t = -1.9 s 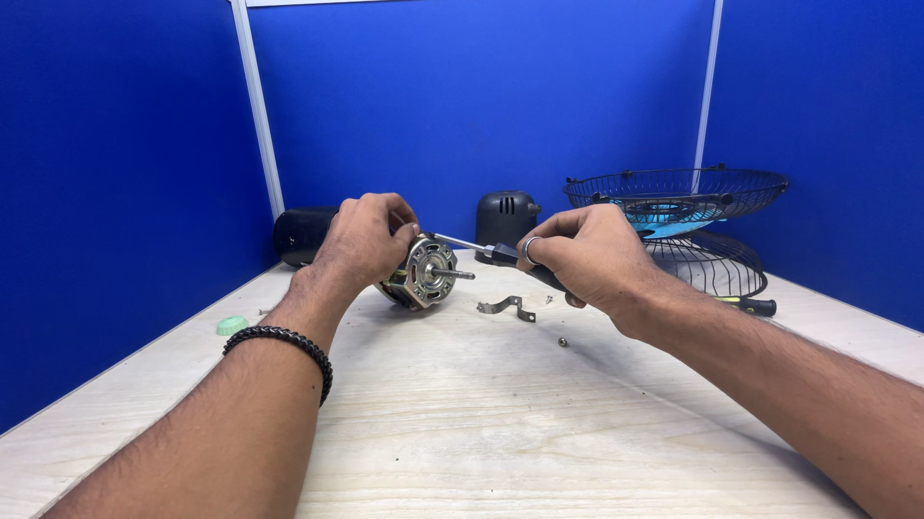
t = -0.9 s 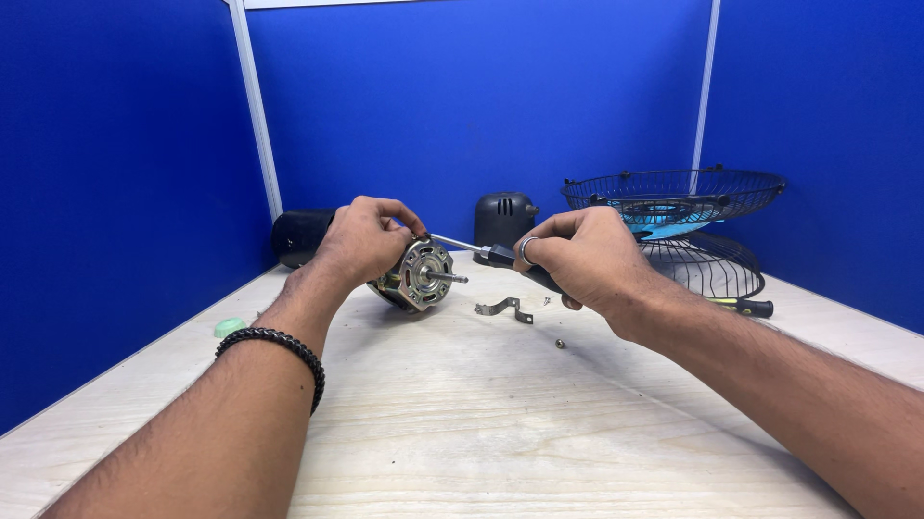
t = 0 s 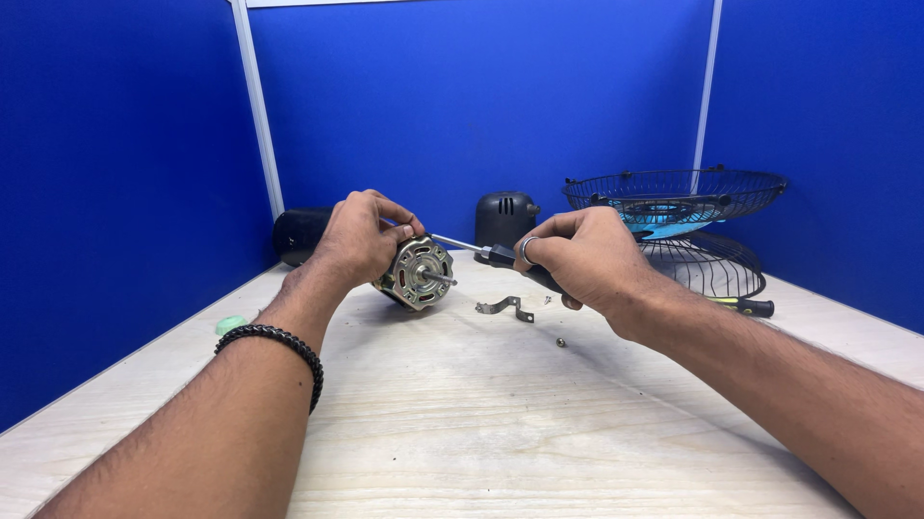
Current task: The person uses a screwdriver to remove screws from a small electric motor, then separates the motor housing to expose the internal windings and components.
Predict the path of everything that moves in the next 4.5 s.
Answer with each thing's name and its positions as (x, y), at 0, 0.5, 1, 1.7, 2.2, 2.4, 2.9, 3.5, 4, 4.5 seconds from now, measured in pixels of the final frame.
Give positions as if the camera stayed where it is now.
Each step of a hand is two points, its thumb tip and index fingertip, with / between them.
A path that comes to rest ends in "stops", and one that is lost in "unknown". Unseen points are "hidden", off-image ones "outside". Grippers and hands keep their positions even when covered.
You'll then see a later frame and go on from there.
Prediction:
black-handled screwdriver: (504, 257) (505, 257) (507, 257) (507, 257) (506, 258) (506, 258) (511, 251) (513, 277) (506, 277) (501, 280)
long metal screw: hidden (385, 225) hidden hidden (326, 311) (326, 311) hidden hidden hidden hidden
left hand: (411, 231)/(419, 240) (403, 232)/(418, 229) (415, 233)/(423, 239) (341, 301)/(334, 302) (332, 266)/(328, 260) (392, 212)/(366, 224) (409, 286)/(378, 244) (416, 291)/(415, 249) (431, 271)/(420, 247) (430, 272)/(422, 248)

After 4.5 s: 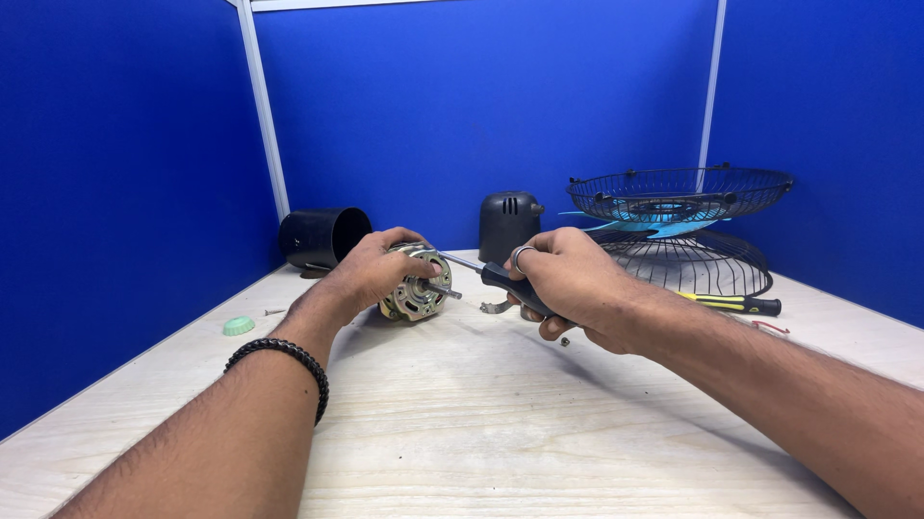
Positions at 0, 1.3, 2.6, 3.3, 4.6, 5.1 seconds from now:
right hand: (522, 262)/(511, 279) (525, 261)/(516, 281) (527, 266)/(511, 272) (522, 294)/(516, 277) (529, 260)/(507, 297) (513, 273)/(505, 283)

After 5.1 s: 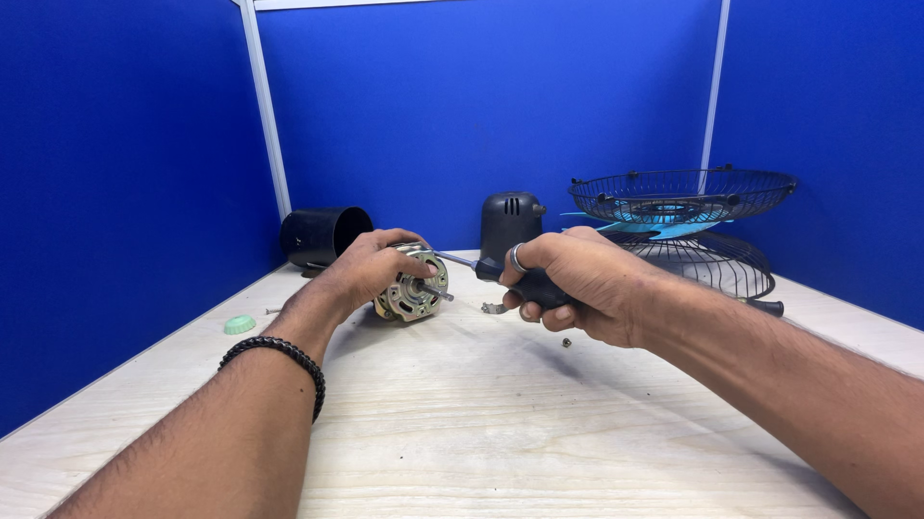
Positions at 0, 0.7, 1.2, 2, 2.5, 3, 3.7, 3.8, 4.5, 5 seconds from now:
right hand: (515, 272)/(508, 282) (530, 257)/(518, 278) (529, 266)/(510, 271) (522, 277)/(509, 266) (534, 258)/(517, 279) (534, 250)/(513, 270) (511, 277)/(506, 277) (515, 262)/(501, 283) (536, 255)/(516, 277) (522, 267)/(510, 269)

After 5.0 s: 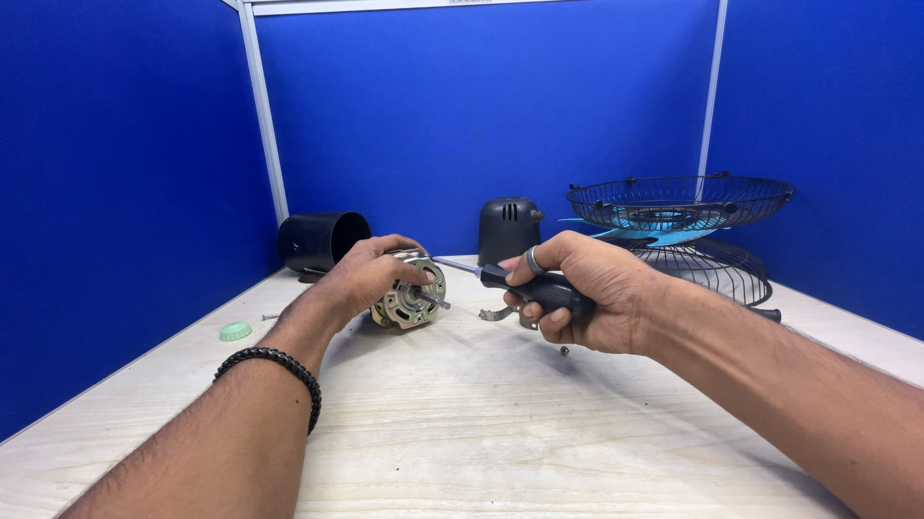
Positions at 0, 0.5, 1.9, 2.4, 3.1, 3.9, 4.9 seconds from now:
black-handled screwdriver: (511, 281) (506, 289) (509, 292) (508, 292) (504, 298) stops
right hand: (519, 275)/(507, 278) (529, 278)/(516, 285) (512, 280)/(507, 300) (509, 284)/(510, 293) (521, 274)/(491, 306) (524, 286)/(511, 304) (512, 285)/(503, 293)

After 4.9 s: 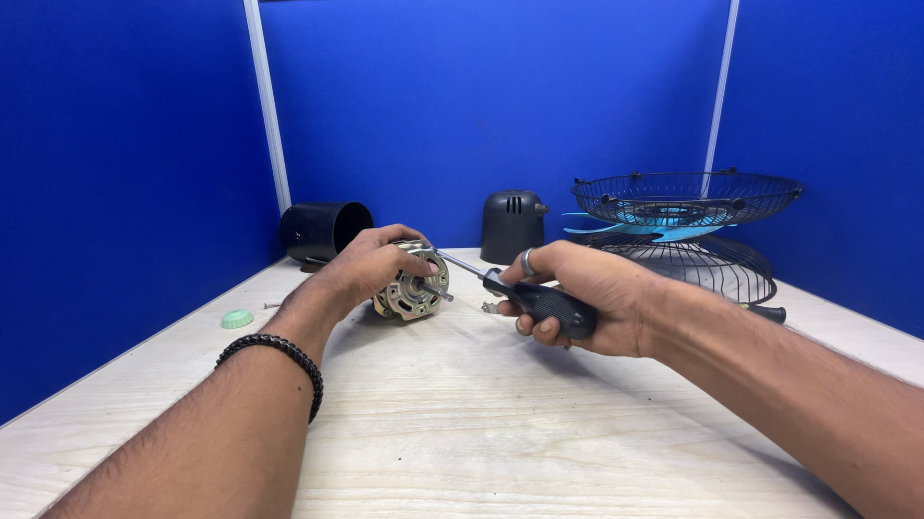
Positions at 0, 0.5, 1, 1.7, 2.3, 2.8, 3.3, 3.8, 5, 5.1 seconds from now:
right hand: (518, 274)/(508, 283) (510, 288)/(511, 289) (520, 281)/(514, 279) (511, 291)/(514, 293) (508, 293)/(509, 294) (524, 280)/(516, 292) (530, 271)/(507, 291) (506, 280)/(505, 289) (523, 281)/(515, 283) (524, 278)/(512, 283)

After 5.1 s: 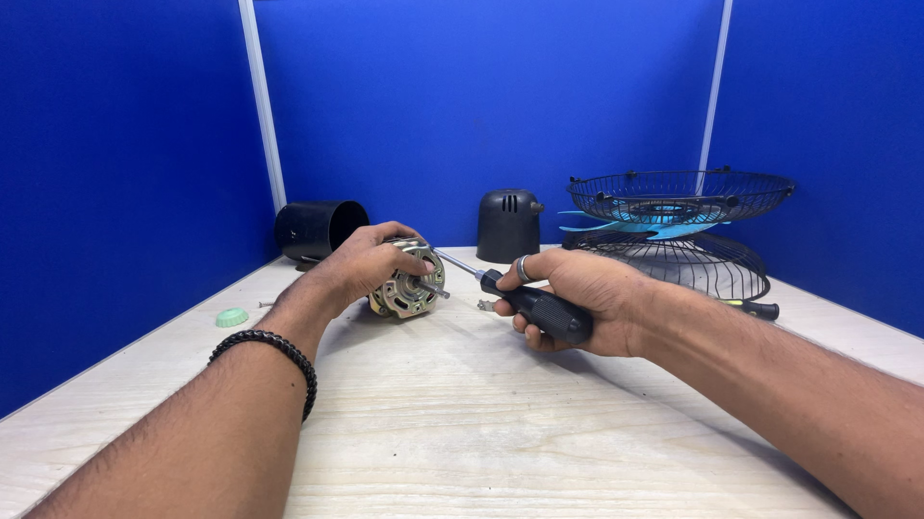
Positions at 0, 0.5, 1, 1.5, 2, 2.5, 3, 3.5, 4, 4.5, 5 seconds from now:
right hand: (518, 275)/(506, 280) (505, 281)/(504, 289) (500, 297)/(508, 307) (502, 297)/(502, 306) (503, 294)/(503, 305) (506, 284)/(500, 294) (505, 283)/(506, 286) (504, 282)/(504, 289) (521, 270)/(503, 282) (532, 254)/(507, 287) (513, 274)/(510, 273)

